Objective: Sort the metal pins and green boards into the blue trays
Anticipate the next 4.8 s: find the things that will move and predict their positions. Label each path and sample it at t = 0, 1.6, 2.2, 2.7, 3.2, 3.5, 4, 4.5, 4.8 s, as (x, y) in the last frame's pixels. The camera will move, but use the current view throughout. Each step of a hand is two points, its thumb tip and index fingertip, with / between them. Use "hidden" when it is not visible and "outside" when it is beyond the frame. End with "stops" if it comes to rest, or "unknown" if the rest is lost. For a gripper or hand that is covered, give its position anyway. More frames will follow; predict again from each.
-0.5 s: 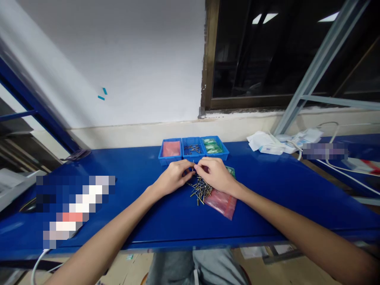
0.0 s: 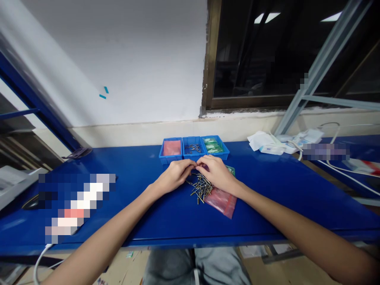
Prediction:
thin metal pin: (195, 165) (189, 158) stops
left hand: (193, 167)/(197, 168) (187, 164)/(192, 160) (184, 162)/(191, 159) (183, 162)/(191, 158) (184, 163)/(191, 160) stops

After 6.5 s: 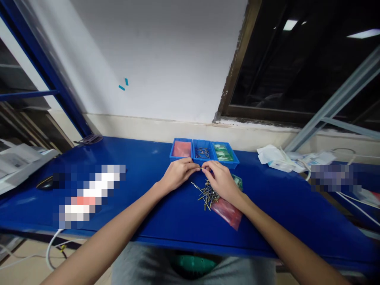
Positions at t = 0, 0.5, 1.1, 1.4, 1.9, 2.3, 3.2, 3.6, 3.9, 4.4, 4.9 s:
thin metal pin: (195, 185) (195, 185) (195, 185) (195, 185) (195, 185) (197, 186) (197, 178) (199, 177) (201, 171) (207, 167) (207, 163)
left hand: (198, 169)/(200, 168) (199, 169)/(201, 164) (199, 169)/(201, 167) (202, 168)/(202, 166) (192, 164)/(190, 161) (196, 179)/(193, 177) (197, 179)/(192, 178) (198, 178)/(195, 178) (201, 176)/(199, 176) (205, 174)/(209, 172) (207, 170)/(205, 165)
right hand: (205, 169)/(201, 170) (203, 168)/(202, 172) (205, 167)/(203, 166) (202, 170)/(200, 170) (209, 158)/(207, 158) (205, 168)/(202, 171) (199, 179)/(200, 183) (202, 177)/(203, 182) (206, 170)/(202, 169) (210, 163)/(208, 162) (211, 159)/(211, 158)

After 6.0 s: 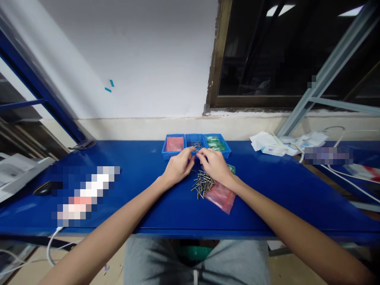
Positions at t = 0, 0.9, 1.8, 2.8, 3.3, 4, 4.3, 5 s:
thin metal pin: (195, 171) (195, 171) (195, 171) (192, 167) (194, 164) stops
left hand: (193, 158)/(196, 150) (194, 157)/(197, 155) (189, 158)/(191, 156) (190, 168)/(190, 169) (192, 166)/(191, 167) stops
right hand: (198, 155)/(197, 159) (198, 156)/(194, 156) (202, 152)/(199, 153) (195, 167)/(196, 170) (197, 166)/(197, 169) (198, 163)/(197, 166) stops

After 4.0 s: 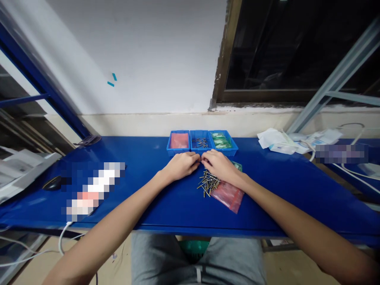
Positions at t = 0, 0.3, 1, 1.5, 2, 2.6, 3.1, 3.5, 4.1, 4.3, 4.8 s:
thin metal pin: (201, 161) (201, 161) (202, 161) (201, 160) (200, 157) (202, 156) (203, 154) (204, 151) hidden hidden hidden
left hand: (198, 164)/(199, 163) (198, 163)/(198, 162) (199, 164)/(199, 164) (199, 163)/(199, 163) (197, 155)/(200, 152) (200, 157)/(202, 156) (201, 156)/(202, 155) (200, 156)/(203, 151) (198, 151)/(198, 144) (196, 151)/(197, 145) (208, 172)/(210, 168)
right hand: (204, 161)/(204, 164) (204, 161)/(204, 163) (204, 161)/(204, 164) (204, 159)/(205, 164) (204, 158)/(203, 164) (202, 155)/(206, 163) (203, 156)/(202, 159) (204, 153)/(204, 157) (208, 147)/(206, 149) (209, 144)/(208, 140) (216, 147)/(214, 148)

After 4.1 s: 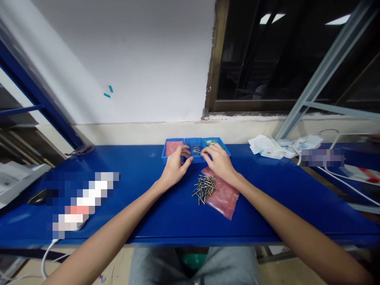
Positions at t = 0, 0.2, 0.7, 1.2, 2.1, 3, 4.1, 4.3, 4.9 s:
thin metal pin: hidden hidden (201, 175) (199, 173) (196, 162) (194, 165) hidden hidden hidden
left hand: (191, 158)/(191, 150) (189, 157)/(190, 152) (201, 178)/(203, 174) (198, 174)/(199, 175) (194, 164)/(195, 160) (192, 166)/(193, 167) (195, 169)/(196, 168) (197, 175)/(197, 173) (195, 174)/(196, 175)
right hand: (201, 153)/(199, 155) (202, 150)/(201, 147) (209, 153)/(206, 154) (205, 173)/(203, 174) (200, 163)/(200, 167) (196, 166)/(197, 171) (204, 153)/(200, 154) (201, 163)/(200, 166) (199, 169)/(199, 172)

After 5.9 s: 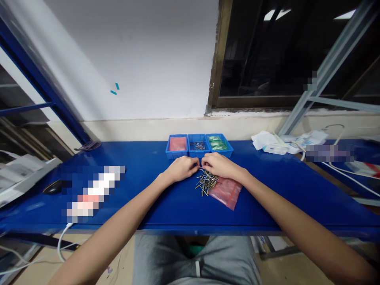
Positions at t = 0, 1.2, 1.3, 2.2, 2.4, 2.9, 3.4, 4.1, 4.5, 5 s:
thin metal pin: (200, 166) (199, 158) (199, 157) (199, 154) (200, 155) (199, 157) (195, 157) (199, 154) (198, 153) (205, 135)
left hand: (198, 167)/(197, 168) (197, 159)/(198, 157) (197, 159)/(200, 156) (198, 156)/(201, 155) (198, 157)/(200, 156) (198, 158)/(199, 156) (196, 152)/(195, 147) (198, 154)/(198, 153) (196, 153)/(198, 151) (188, 149)/(191, 145)
right hand: (204, 166)/(204, 168) (203, 159)/(203, 164) (202, 159)/(203, 164) (200, 159)/(199, 160) (200, 157)/(199, 162) (201, 157)/(202, 164) (198, 159)/(196, 162) (201, 153)/(202, 160) (200, 155)/(197, 155) (206, 138)/(205, 140)

